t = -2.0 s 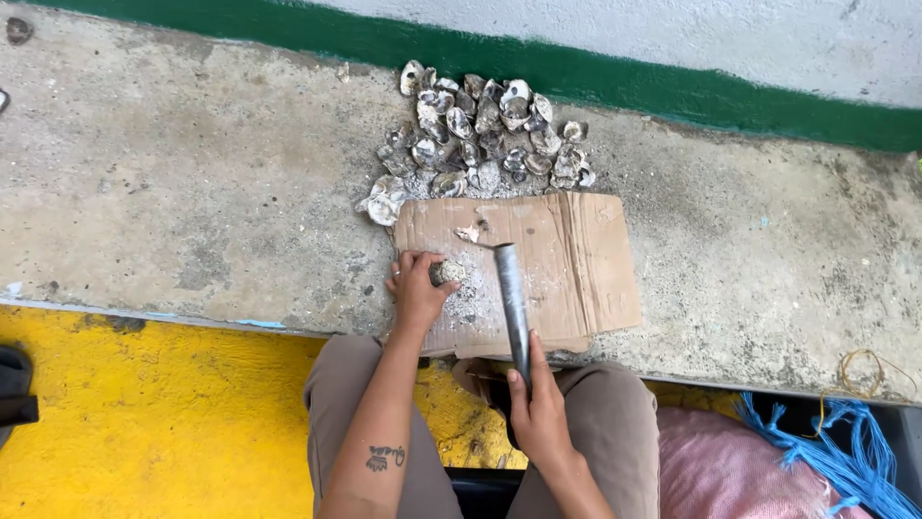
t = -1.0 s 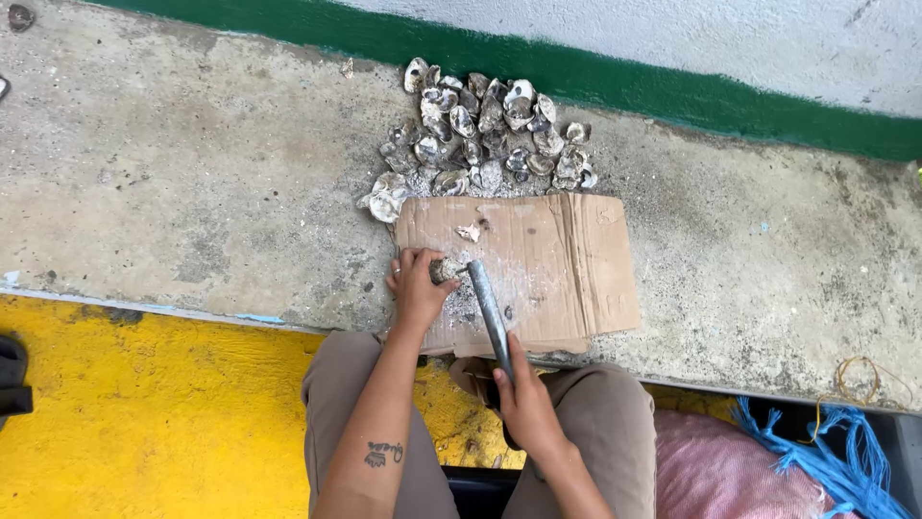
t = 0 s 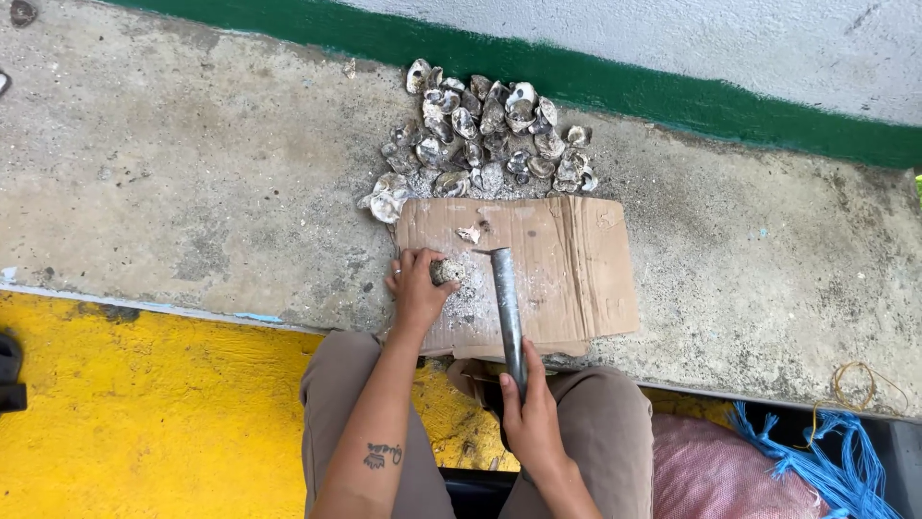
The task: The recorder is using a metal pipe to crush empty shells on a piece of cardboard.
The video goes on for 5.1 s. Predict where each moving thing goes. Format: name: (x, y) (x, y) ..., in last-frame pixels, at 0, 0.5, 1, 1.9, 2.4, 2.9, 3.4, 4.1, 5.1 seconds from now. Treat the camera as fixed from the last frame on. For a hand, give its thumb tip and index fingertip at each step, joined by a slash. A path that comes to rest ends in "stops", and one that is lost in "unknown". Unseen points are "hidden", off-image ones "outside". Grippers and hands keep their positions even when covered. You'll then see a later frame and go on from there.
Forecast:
metal pipe with a spike: (511, 339) (503, 347) (524, 365) (519, 361) (512, 357) (499, 358) (509, 357) (519, 367) (529, 372)
rough gray oyster shell: (447, 271) (447, 271) (449, 270) (452, 277) (454, 278) (452, 275) (458, 279) (457, 277) outside
left hand: (460, 289)/(441, 261) (459, 289)/(442, 260) (448, 280)/(447, 260) (445, 282)/(437, 272) (443, 278)/(437, 272) (444, 278)/(438, 271) (446, 275)/(439, 265) (446, 276)/(441, 269) outside
right hand: (505, 377)/(529, 342) (499, 376)/(517, 340) (515, 368)/(535, 340) (512, 373)/(531, 341) (507, 381)/(526, 347) (496, 382)/(510, 348) (507, 386)/(524, 350) (510, 378)/(529, 345) (518, 376)/(541, 344)

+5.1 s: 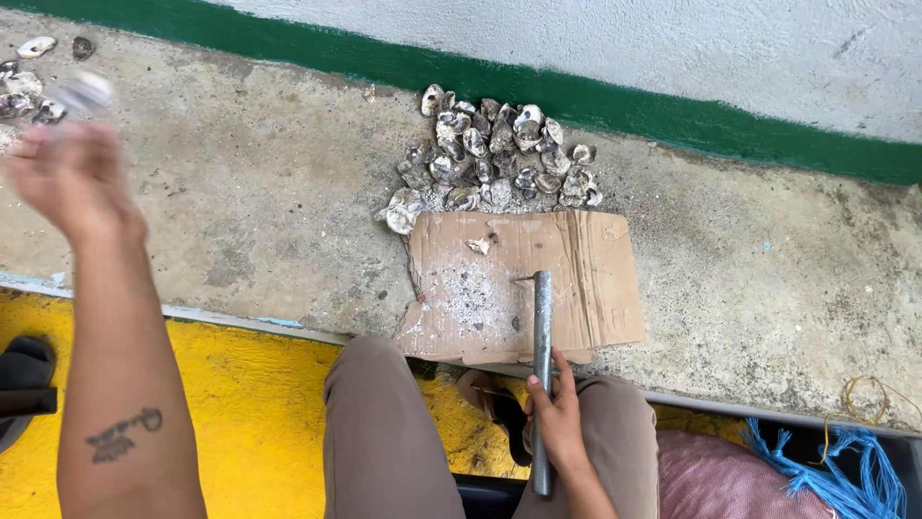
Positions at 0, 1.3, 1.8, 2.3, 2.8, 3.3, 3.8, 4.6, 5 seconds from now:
metal pipe with a spike: (542, 376) (543, 355) (543, 375) (532, 381) (511, 372) (514, 358) (528, 340) (527, 343) (522, 346)
dark gray and white oyster shell: hidden hidden (472, 285) (451, 289) (454, 296) (453, 295) (454, 292) stops
left hand: (87, 134)/(47, 132) (524, 182)/(530, 175) (483, 272)/(481, 276) (460, 306)/(445, 276) (466, 306)/(460, 283) stops
right hand: (530, 379)/(554, 350) (530, 379)/(556, 354) (529, 382)/(554, 354) (521, 389)/(536, 357) (502, 386)/(520, 351) (510, 378)/(529, 347) (520, 369)/(543, 335) (518, 364)/(541, 332) (514, 367)/(535, 336)

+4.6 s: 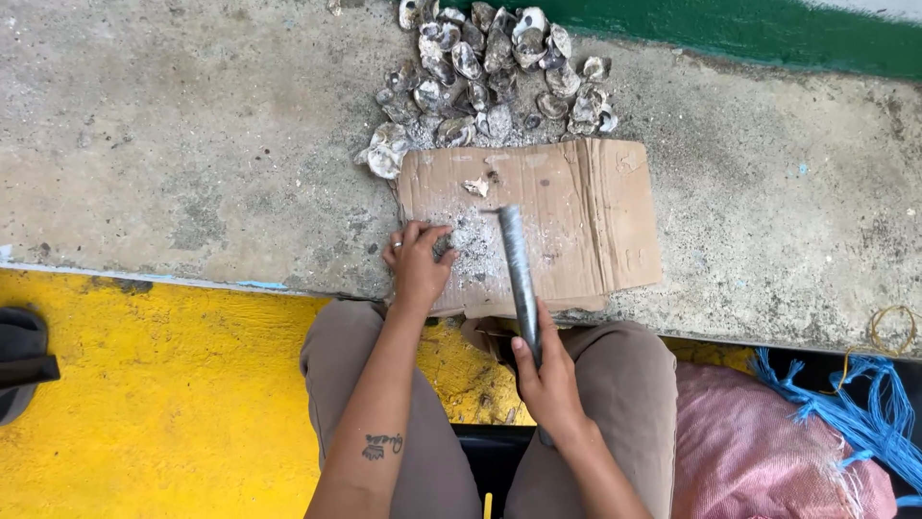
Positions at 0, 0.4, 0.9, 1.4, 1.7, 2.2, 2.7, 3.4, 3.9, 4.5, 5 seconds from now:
metal pipe with a spike: (527, 313) (522, 315) (519, 326) (523, 339) (514, 340) (511, 339) (510, 335) (513, 339) (515, 334) (519, 324) (512, 334)
left hand: (457, 257)/(450, 233) (457, 258)/(450, 234) (455, 261)/(442, 235) (430, 248)/(428, 234) (456, 276)/(446, 237) (467, 273)/(448, 240) stops
right hand: (517, 338)/(542, 300) (513, 340)/(536, 302) (513, 345)/(532, 307) (514, 352)/(533, 315) (507, 360)/(527, 319) (505, 361)/(524, 319) (507, 358)/(526, 317) (508, 358)/(526, 317) (511, 357)/(530, 316) (513, 356)/(539, 309) (508, 358)/(525, 316)

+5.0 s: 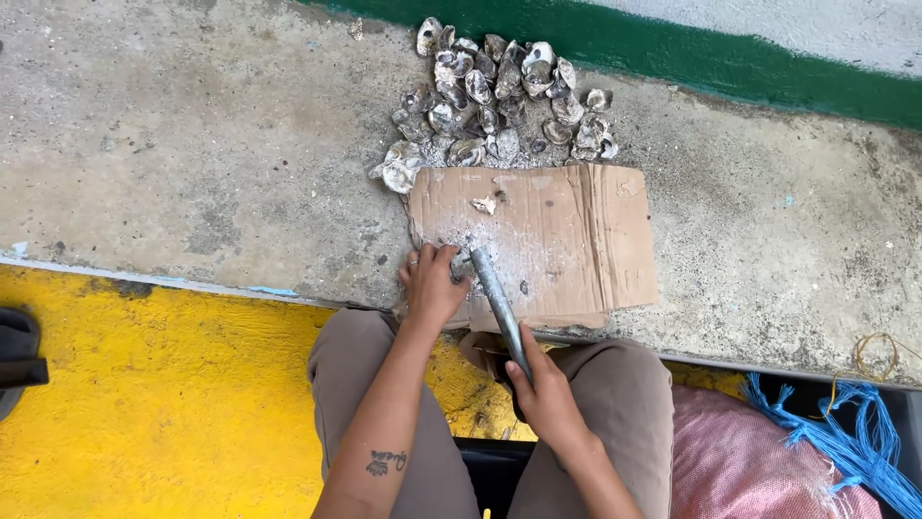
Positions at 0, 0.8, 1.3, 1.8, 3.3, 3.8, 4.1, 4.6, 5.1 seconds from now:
metal pipe with a spike: (513, 340) (517, 354) (546, 352) (504, 364) (503, 357) (524, 360) (530, 359) stops
dark gray and white oyster shell: (461, 264) (462, 262) (448, 264) (453, 269) (455, 270) (457, 269) (466, 277) (359, 206) hidden
left hand: (467, 285)/(453, 249) (464, 262)/(456, 263) (449, 272)/(453, 261) (458, 293)/(444, 263) (452, 293)/(445, 264) (452, 289)/(449, 262) (474, 286)/(468, 276) (337, 196)/(348, 195) (268, 152)/(257, 146)
right hand: (509, 364)/(525, 323) (509, 380)/(534, 338) (531, 365)/(556, 329) (496, 378)/(513, 337) (497, 375)/(513, 335) (514, 374)/(530, 339) (520, 366)/(540, 337) stops

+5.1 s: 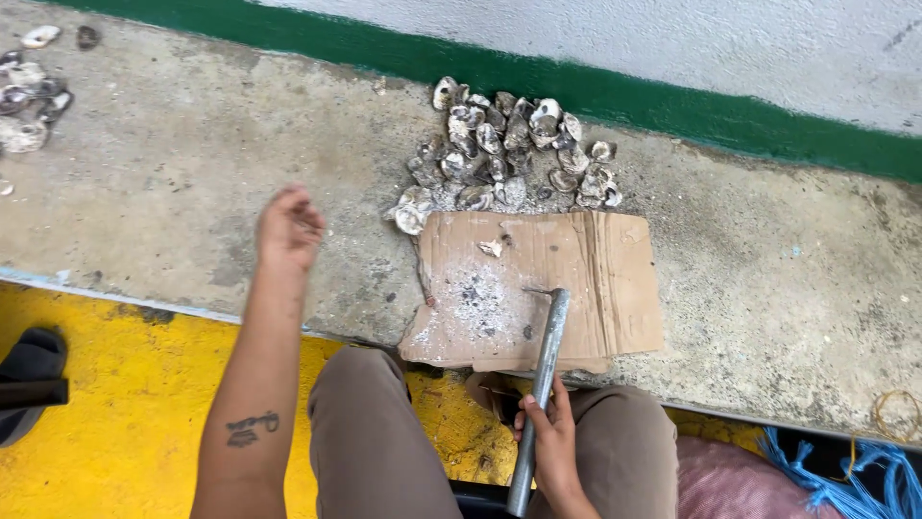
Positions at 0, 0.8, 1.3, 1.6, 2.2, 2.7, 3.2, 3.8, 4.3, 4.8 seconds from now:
metal pipe with a spike: (542, 391) (526, 388) (525, 390) (527, 397) (534, 391) (520, 350) (515, 350) (527, 339) (516, 351) (515, 352)
small white-rimmed oyster shell: hidden hidden (456, 228) (471, 282) (468, 279) stops
left hand: (304, 192)/(295, 187) (514, 210)/(511, 187) (480, 244)/(490, 239) (462, 281)/(453, 264) (464, 285)/(456, 281) (461, 272)/(453, 263) (464, 275)/(456, 275) stops
right hand: (529, 399)/(553, 371) (509, 401)/(528, 378) (509, 395)/(531, 367) (509, 402)/(533, 374) (519, 400)/(543, 367) (510, 363)/(530, 329) (507, 366)/(526, 331) (516, 367)/(545, 332) (508, 370)/(528, 336) (509, 369)/(527, 332)

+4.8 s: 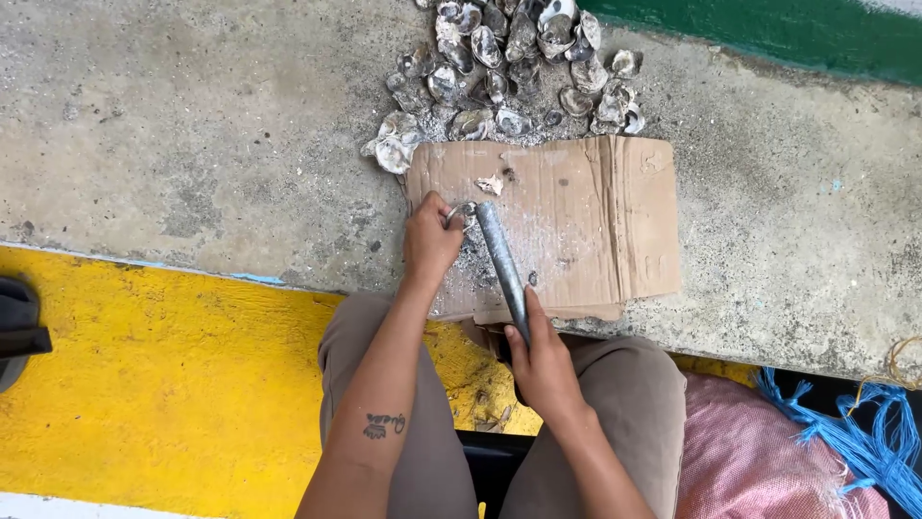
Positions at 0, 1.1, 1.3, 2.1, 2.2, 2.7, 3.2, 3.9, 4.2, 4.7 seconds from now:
metal pipe with a spike: (517, 310) (519, 311) (530, 300) (536, 297) (536, 296) (520, 306) (534, 292) (525, 298) stops
right hand: (511, 329)/(532, 287) (510, 329)/(532, 286) (520, 328)/(549, 286) (528, 324)/(557, 286) (526, 323)/(556, 284) (513, 326)/(535, 285) (528, 320)/(555, 280) (521, 322)/(544, 276) stops

